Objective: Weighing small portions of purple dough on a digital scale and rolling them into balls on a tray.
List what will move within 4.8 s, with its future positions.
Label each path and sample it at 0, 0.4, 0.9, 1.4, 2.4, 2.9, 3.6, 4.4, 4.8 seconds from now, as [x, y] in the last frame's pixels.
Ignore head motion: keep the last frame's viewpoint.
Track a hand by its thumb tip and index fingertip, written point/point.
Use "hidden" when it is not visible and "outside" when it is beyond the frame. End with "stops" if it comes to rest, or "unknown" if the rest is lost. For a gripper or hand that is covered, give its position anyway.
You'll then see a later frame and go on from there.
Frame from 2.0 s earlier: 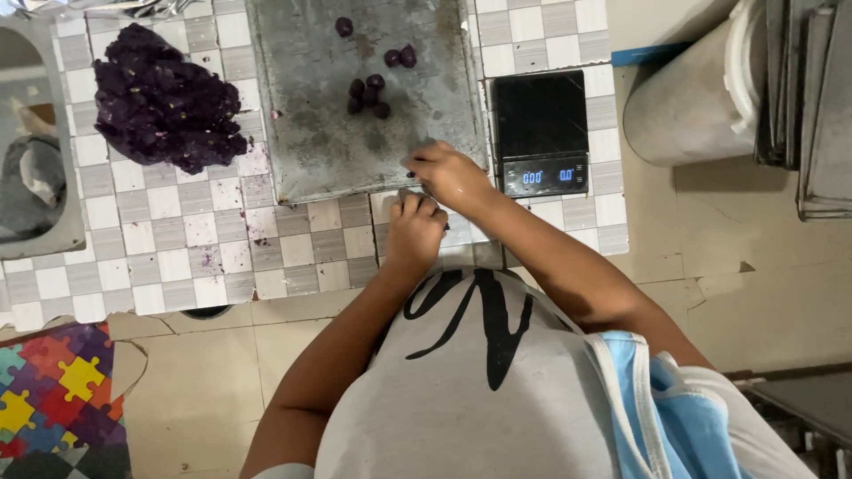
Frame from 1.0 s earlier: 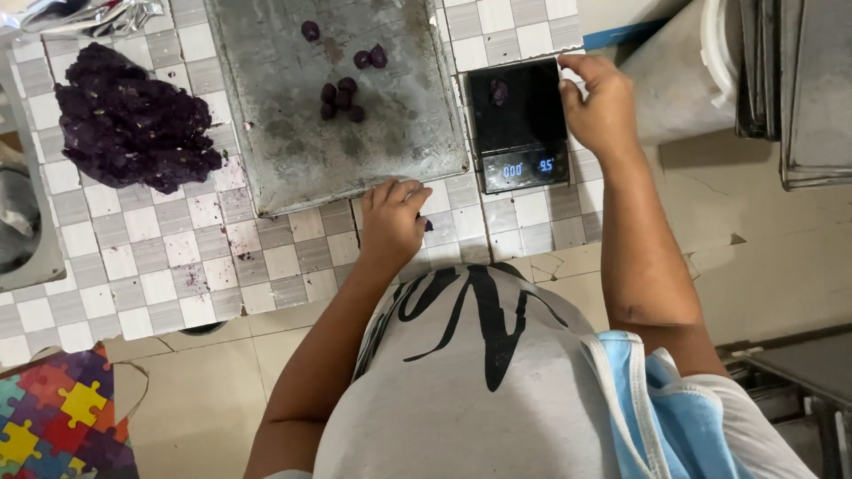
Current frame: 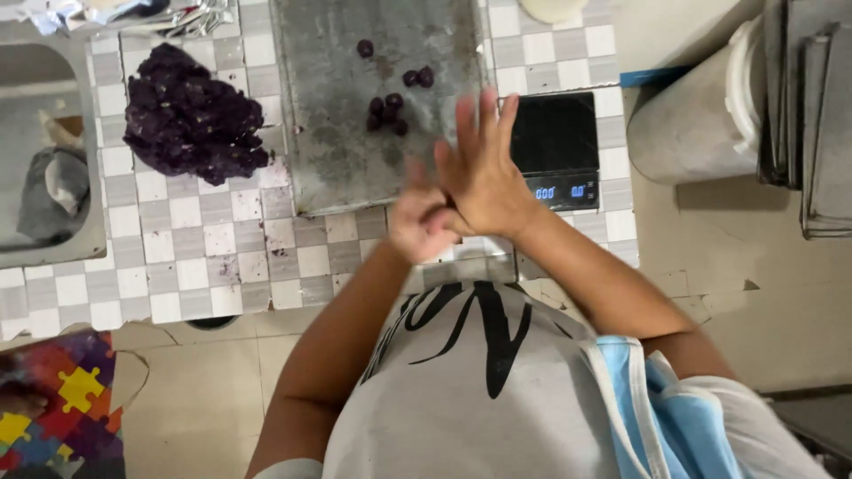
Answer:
purple dough ball: [449, 202] [403, 174] [364, 150] stops
purple dough ball: hidden hidden hidden [459, 220] [506, 168] [552, 157] [514, 179] [469, 204] [425, 162]
left hand: [422, 184]/[464, 165] [327, 158]/[394, 123] [437, 251]/[438, 215] [449, 236]/[451, 218] [450, 237]/[444, 216] [448, 238]/[441, 222] [447, 229]/[444, 231] [412, 177]/[444, 159] [410, 165]/[468, 136]
right hand: [404, 237]/[481, 113] [455, 172]/[392, 154] [448, 193]/[457, 148] [451, 230]/[451, 210] [501, 184]/[503, 159] [613, 137]/[619, 113] [554, 146]/[559, 115] [481, 198]/[466, 174] [490, 222]/[446, 183]

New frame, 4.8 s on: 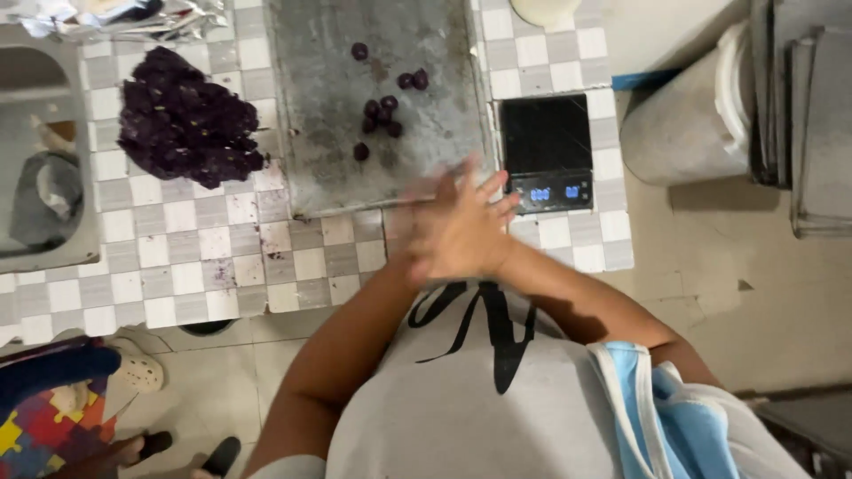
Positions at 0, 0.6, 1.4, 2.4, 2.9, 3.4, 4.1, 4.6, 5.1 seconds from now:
purple dough ball: [419, 157] [360, 96] [329, 52] stops
purple dough ball: hidden hidden [530, 181] [547, 139] [547, 139] [547, 139] [547, 139] [547, 139] [467, 189]
small purple dough piece: [443, 235] [443, 235] [433, 226] [447, 224] [438, 229] [429, 234] hidden hidden [436, 219]
left hand: [405, 160]/[463, 131] [420, 217]/[403, 178] [439, 231]/[436, 218] [457, 228]/[455, 211] [485, 197]/[472, 190] [443, 203]/[440, 193] [449, 232]/[444, 214] [449, 223]/[443, 197] [442, 222]/[436, 210]
right hand: [486, 217]/[441, 177] [465, 90]/[493, 35] [528, 184]/[518, 166] [550, 152]/[557, 116] [467, 214]/[467, 190] [486, 184]/[486, 170] [601, 132]/[606, 114] [556, 129]/[563, 105] [461, 196]/[454, 185]

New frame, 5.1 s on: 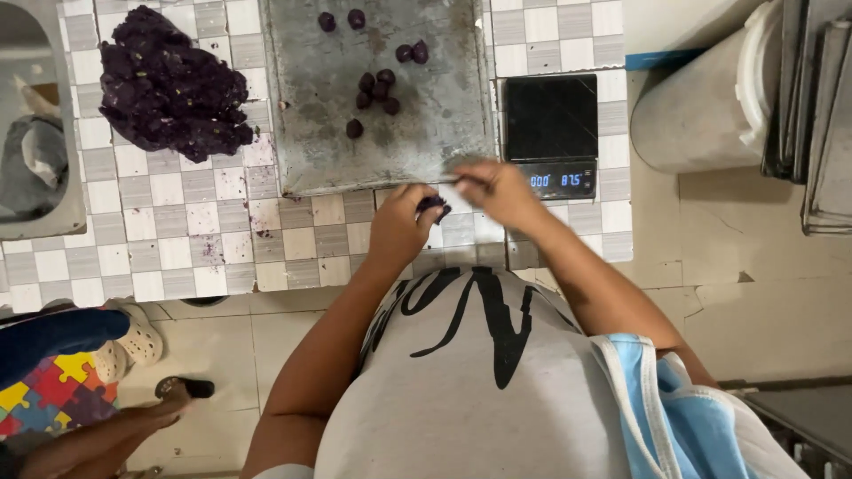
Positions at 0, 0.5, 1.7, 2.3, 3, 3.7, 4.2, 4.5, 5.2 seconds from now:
purple dough ball: [466, 180] [435, 192] [553, 118] [553, 118] [441, 156] [333, 192] [376, 214] [398, 226] hidden
small purple dough piece: [433, 208] [416, 195] [445, 214] [423, 226] stops
left hand: [439, 211]/[434, 198] [415, 193]/[413, 179] [431, 225]/[450, 197] [440, 202]/[451, 177] [375, 149]/[416, 124] [298, 163]/[356, 146] [311, 170]/[370, 159] [397, 219]/[403, 221] [427, 193]/[426, 177]
right hand: [459, 186]/[453, 173] [444, 195]/[436, 179] [583, 111]/[576, 94] [581, 105]/[581, 80] [358, 177]/[372, 97] [313, 227]/[311, 170] [348, 254]/[350, 223] [382, 235]/[392, 212] [487, 179]/[496, 157]

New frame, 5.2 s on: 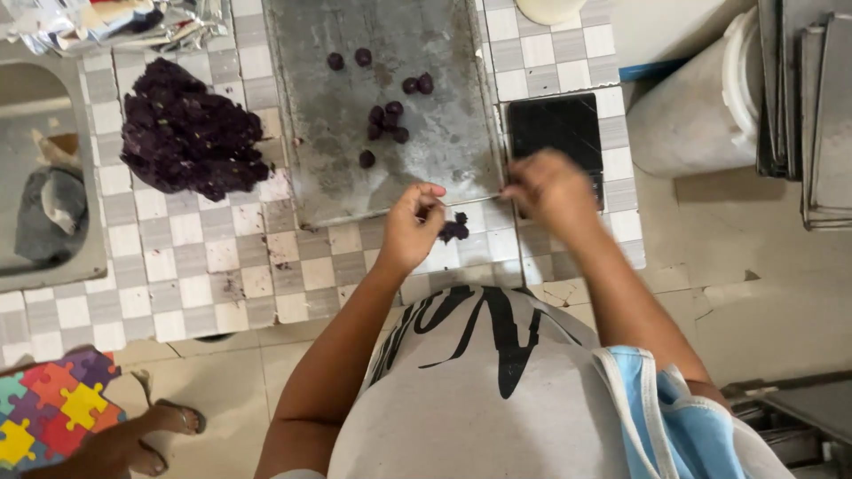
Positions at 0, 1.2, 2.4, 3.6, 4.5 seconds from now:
purple dough ball: hidden [490, 114] [420, 81] stops
left hand: [443, 211]/[441, 196] [476, 228]/[463, 208] [448, 228]/[449, 203] [392, 185]/[459, 142] [460, 239]/[460, 221]
right hand: [501, 193]/[508, 172] [502, 134]/[485, 98] [609, 125]/[605, 103] [421, 293]/[390, 249] [462, 231]/[463, 191]

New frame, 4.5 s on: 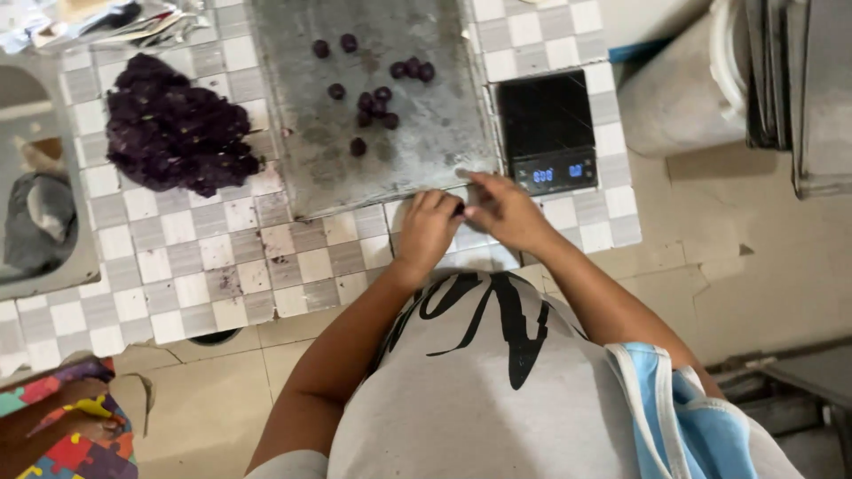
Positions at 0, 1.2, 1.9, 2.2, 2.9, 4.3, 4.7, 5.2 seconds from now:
purple dough ball: hidden [564, 118] [493, 165] [523, 130] [554, 113] [345, 100] [334, 52] [334, 52]
small purple dough piece: [458, 209] [468, 198] [472, 187] [464, 197] [449, 208] [563, 128] stops
left hand: [461, 223]/[460, 205] [480, 213]/[472, 186] [490, 183]/[485, 173] [474, 196]/[473, 190] [447, 215]/[452, 204] [210, 192]/[252, 129] [376, 199]/[377, 178] [396, 191]/[393, 172]
right hand: [463, 213]/[462, 173] [604, 97]/[598, 73] [490, 175]/[482, 153] [528, 140]/[513, 128] [590, 99]/[587, 78] [423, 98]/[428, 48] [472, 201]/[461, 189] [617, 110]/[611, 78]

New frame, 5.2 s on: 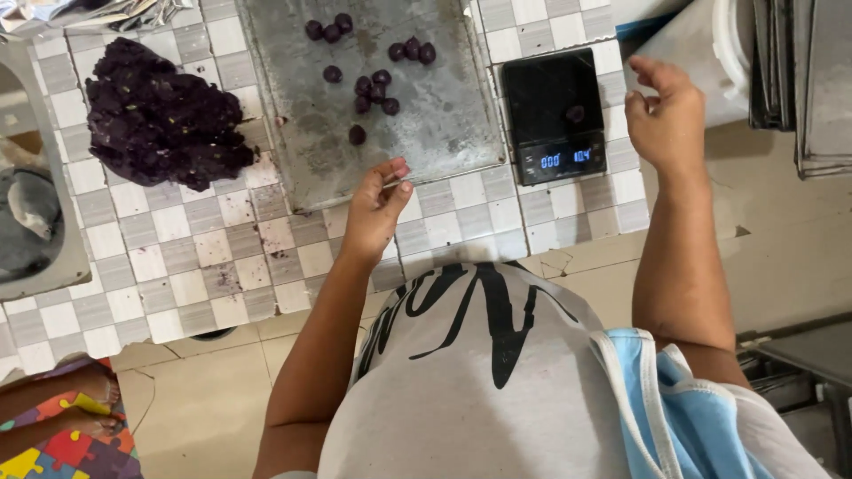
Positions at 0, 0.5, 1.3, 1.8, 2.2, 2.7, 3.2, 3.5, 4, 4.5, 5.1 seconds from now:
small purple dough piece: [575, 114] [575, 114] [482, 145] [304, 201] [271, 209] [296, 197] [514, 113] [585, 107] [585, 107] [559, 110] [564, 104]
ragged purple dough clump: hidden hidden hidden [251, 207] [252, 219] [248, 236] stops
left hand: [407, 183]/[402, 163] [463, 169]/[455, 153] [226, 170]/[222, 168] [250, 219]/[234, 216] [242, 230]/[229, 231] [284, 218]/[269, 204] [416, 192]/[414, 184] [460, 200]/[472, 188] [486, 199]/[486, 200] [488, 180]/[487, 177] [466, 186]/[453, 172]
right hand: [636, 94]/[631, 60] [600, 96]/[602, 65] [469, 151]/[460, 137] [299, 215]/[287, 195] [262, 229]/[247, 210] [289, 210]/[275, 190] [505, 121]/[500, 109] [608, 88]/[605, 72] [601, 87]/[600, 66] [549, 118]/[551, 106] [473, 194]/[471, 174]

